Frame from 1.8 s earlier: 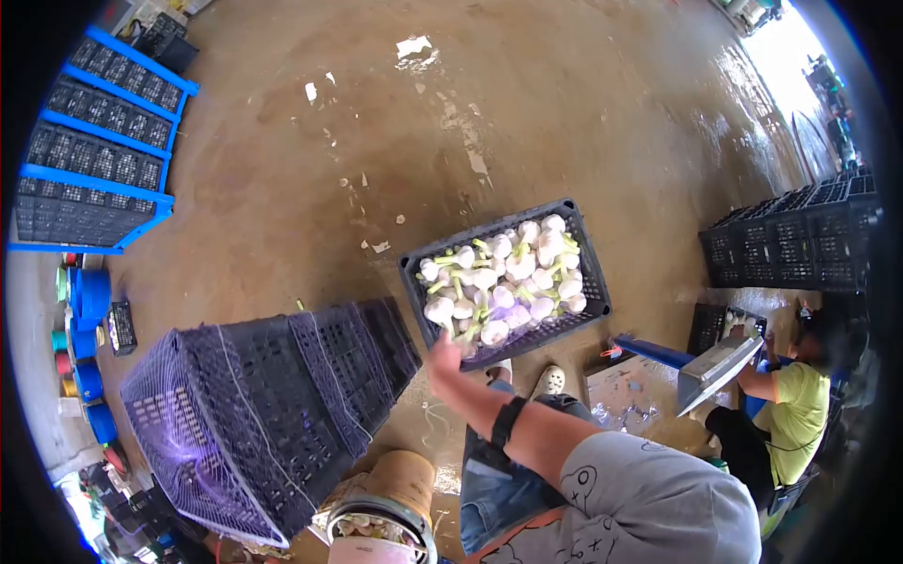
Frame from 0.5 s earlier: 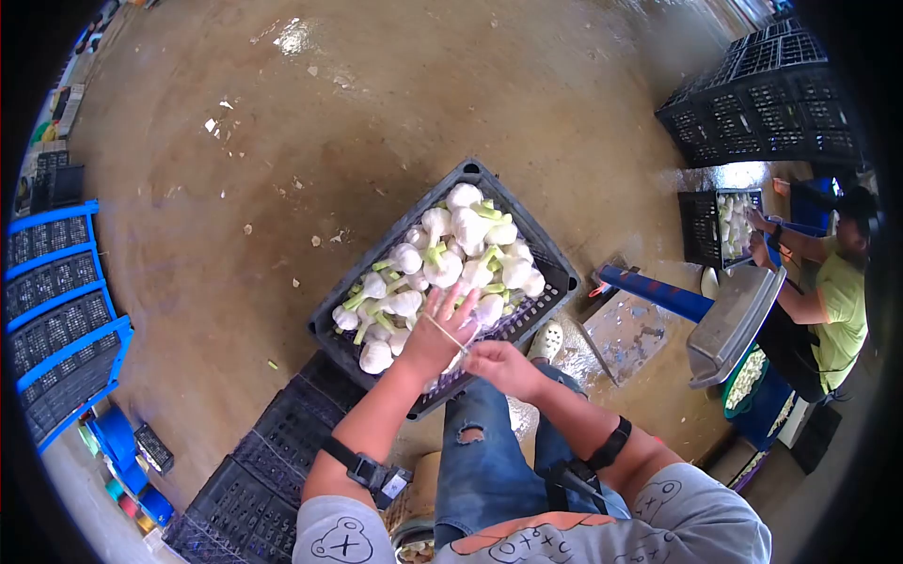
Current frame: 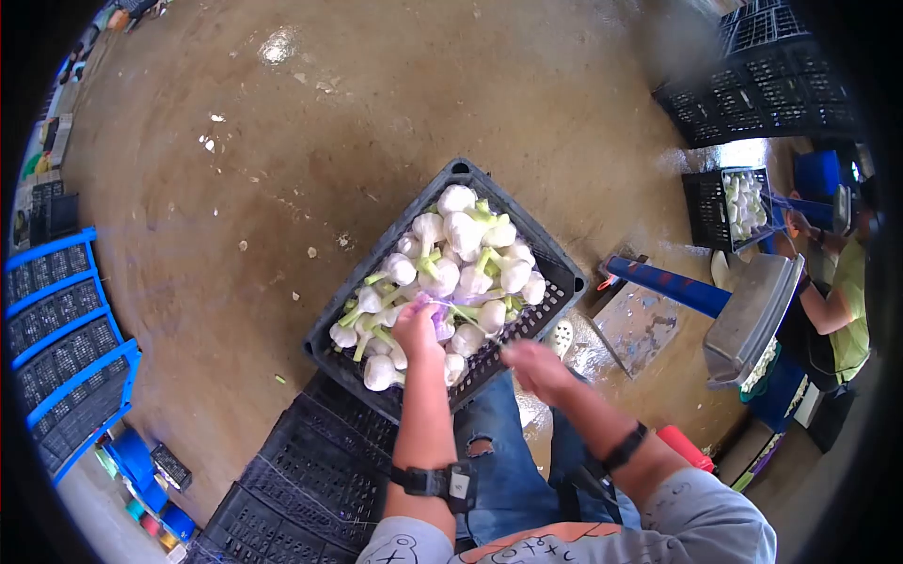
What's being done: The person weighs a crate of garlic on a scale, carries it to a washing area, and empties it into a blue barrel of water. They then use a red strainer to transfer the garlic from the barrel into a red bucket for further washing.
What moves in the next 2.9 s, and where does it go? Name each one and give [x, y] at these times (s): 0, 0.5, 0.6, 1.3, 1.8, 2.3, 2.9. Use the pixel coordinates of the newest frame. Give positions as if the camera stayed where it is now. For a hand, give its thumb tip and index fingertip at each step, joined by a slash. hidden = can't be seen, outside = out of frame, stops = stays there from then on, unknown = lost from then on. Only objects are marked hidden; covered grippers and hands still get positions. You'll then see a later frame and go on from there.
thin green drawstring: [471, 321] [503, 335] [537, 364] [518, 360] [524, 313] [572, 406] hidden
left hand: [434, 303]/[429, 296] [441, 321]/[435, 306] [443, 315]/[437, 301] [474, 353]/[456, 374] [452, 321]/[442, 311] [452, 306]/[446, 304] [447, 529]/[435, 513]
right hand: [508, 354]/[511, 365] [614, 326]/[610, 338] [614, 348]/[613, 363] [598, 323]/[596, 333] [621, 308]/[619, 312] [690, 424]/[683, 446] [384, 545]/[380, 538]

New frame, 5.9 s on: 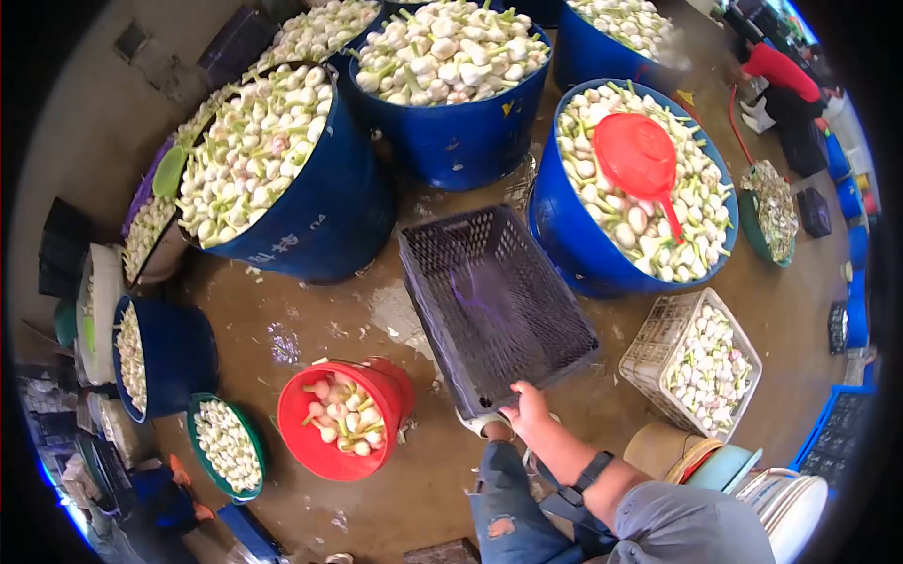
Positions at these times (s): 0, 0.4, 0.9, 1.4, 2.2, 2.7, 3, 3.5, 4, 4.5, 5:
red plastic strainer: [636, 158] [636, 158] [649, 137] [711, 197] [666, 243] [645, 231] [654, 225] [662, 194] [675, 167] [523, 237] [520, 244]
scoopful of garlic bulbs: hidden hidden hidden hidden hidden [594, 224] [609, 221] [646, 215] [667, 187] [475, 272] [445, 283]

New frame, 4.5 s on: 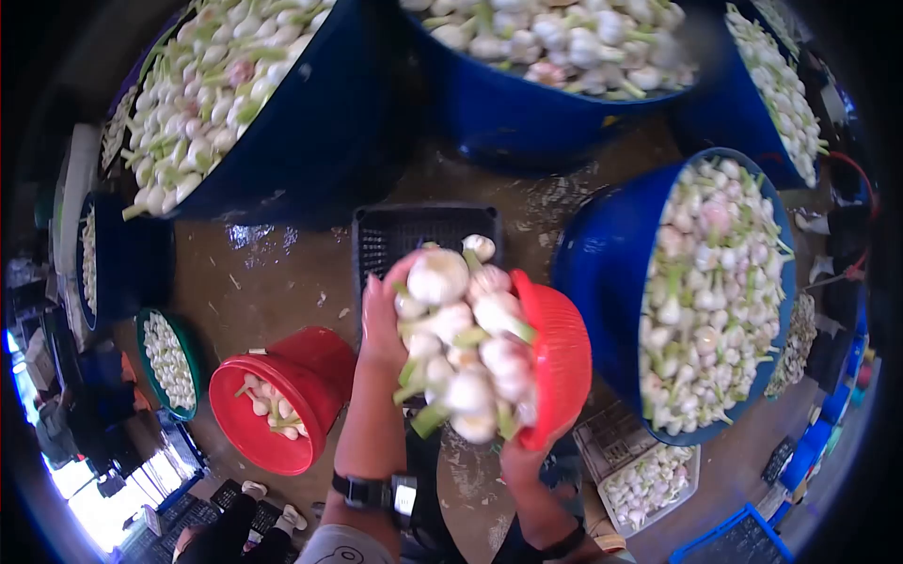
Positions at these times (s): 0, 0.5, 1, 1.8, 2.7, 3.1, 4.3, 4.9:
red plastic strainer: [543, 360] [542, 330] [558, 311] [555, 308] [553, 302] [539, 310] [546, 305] [547, 301]
scoopful of garlic bulbs: [463, 345] [429, 291] [433, 292] [438, 300] stops
left hand: [380, 279]/[436, 257] [440, 355]/[435, 353] [455, 343]/[437, 322] [423, 310]/[410, 296] [407, 303]/[405, 303] [401, 303]/[402, 298] [390, 298]/[392, 300] [403, 308]/[403, 306]
right hand: [515, 417]/[563, 398] [501, 374]/[518, 363] [527, 353]/[535, 348] [525, 350]/[536, 345] [529, 343]/[540, 337] [527, 348]/[537, 343] [525, 343]/[533, 338] [529, 341]/[542, 335]

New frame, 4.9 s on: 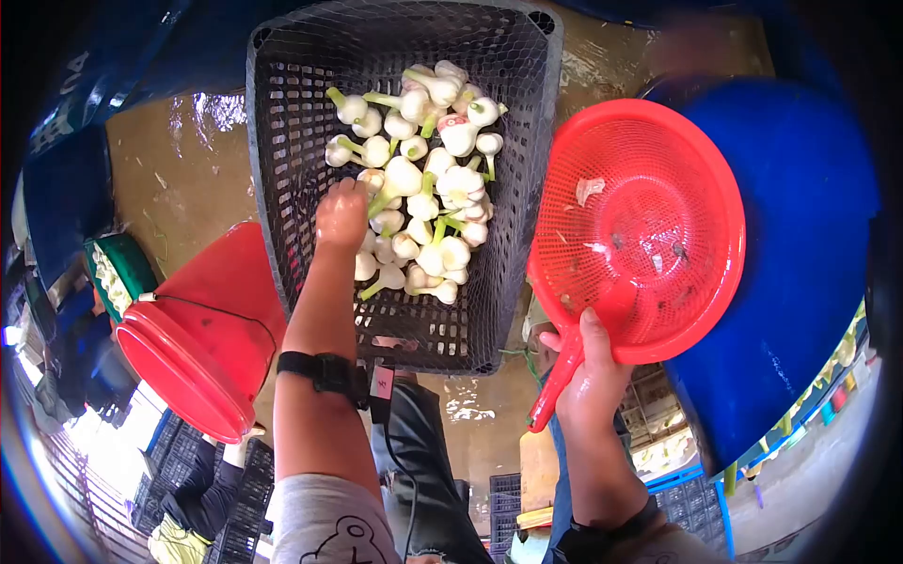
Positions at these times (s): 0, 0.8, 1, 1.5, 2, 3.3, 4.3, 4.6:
black crate with purple netting: [402, 190] [402, 190] [402, 190] [384, 200] [336, 214] stops
red plastic strainer: [636, 233] [665, 193] [683, 178] [543, 100] hidden hidden hidden hidden
scoopful of garlic bulbs: [419, 183] [419, 183] [419, 183] [405, 191] [302, 212] stops
left hand: [357, 195]/[357, 193] [355, 434]/[345, 429] [359, 411]/[355, 412] [343, 343]/[331, 335] [301, 407]/[316, 391] unknown
right hand: [591, 312]/[608, 292] [627, 270]/[619, 253] [645, 258]/[631, 234] [552, 212]/[512, 207] unknown

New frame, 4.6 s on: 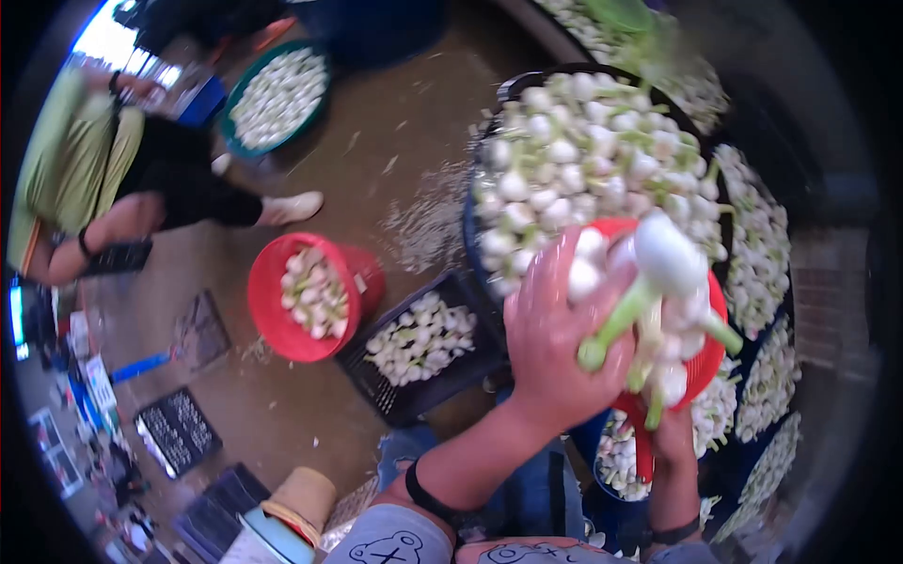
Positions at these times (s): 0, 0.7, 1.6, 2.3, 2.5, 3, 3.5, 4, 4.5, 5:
red plastic strainer: [656, 317] [469, 364] [490, 386] [482, 389] [485, 387] [480, 385] [324, 329] [298, 284] [343, 269] [337, 269]
scoopful of garlic bulbs: [649, 303] [397, 344] [420, 333] [420, 335] [419, 334] [417, 334] hidden hidden hidden hidden
scoopful of garlic bulbs: hidden hidden hidden hidden hidden hidden hidden [301, 293] [322, 297] [317, 296]
left hand: [614, 328]/[625, 267] [378, 378]/[367, 365] [426, 357]/[416, 350] [434, 353]/[428, 337] [435, 337]/[419, 330] [426, 367]/[408, 350] [316, 364]/[320, 360] [279, 272]/[281, 278] [278, 249]/[294, 262] [282, 263]/[300, 269]
right hand: [641, 389]/[641, 363] [460, 400]/[485, 390] [479, 416]/[490, 408] [475, 417]/[481, 410] [475, 416]/[483, 408] [476, 413]/[484, 406] [349, 345]/[354, 310] [302, 321]/[309, 286] [344, 288]/[360, 259] [333, 293]/[342, 286]

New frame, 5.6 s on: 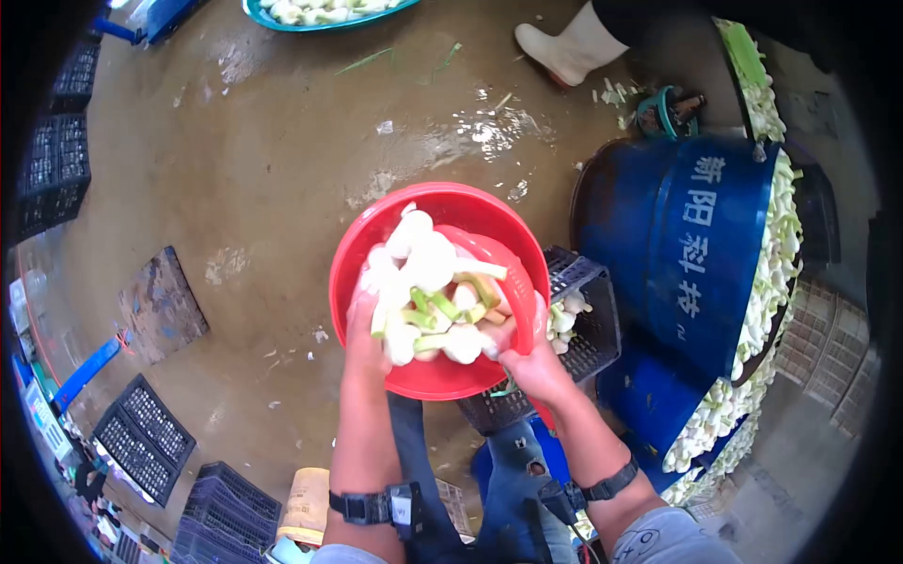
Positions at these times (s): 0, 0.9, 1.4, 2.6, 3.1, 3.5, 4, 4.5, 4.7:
red plastic strainer: [487, 289] [627, 356] [489, 321] [453, 263] [460, 280] [562, 362] [595, 371] [422, 248] [415, 241]
scoopful of garlic bulbs: [430, 293] [569, 339] [591, 338] hidden hidden hidden hidden hidden hidden
scoopful of garlic bulbs: hidden [392, 249] [392, 249] [443, 318] [462, 328] [535, 404] [532, 384] hidden hidden
left hand: [371, 285]/[389, 262] [553, 398]/[533, 381] [375, 287]/[367, 284] [396, 249]/[406, 261] [400, 306]/[441, 302] [505, 421]/[465, 385] [512, 439]/[506, 418] [363, 248]/[365, 250] [373, 235]/[379, 244]
right hand: [499, 350]/[520, 308] [604, 391]/[641, 381] [533, 377]/[562, 327] [475, 291]/[473, 296] [501, 308]/[505, 277] [606, 412]/[612, 348] [613, 403]/[641, 375] [475, 288]/[460, 235] [449, 289]/[455, 226]

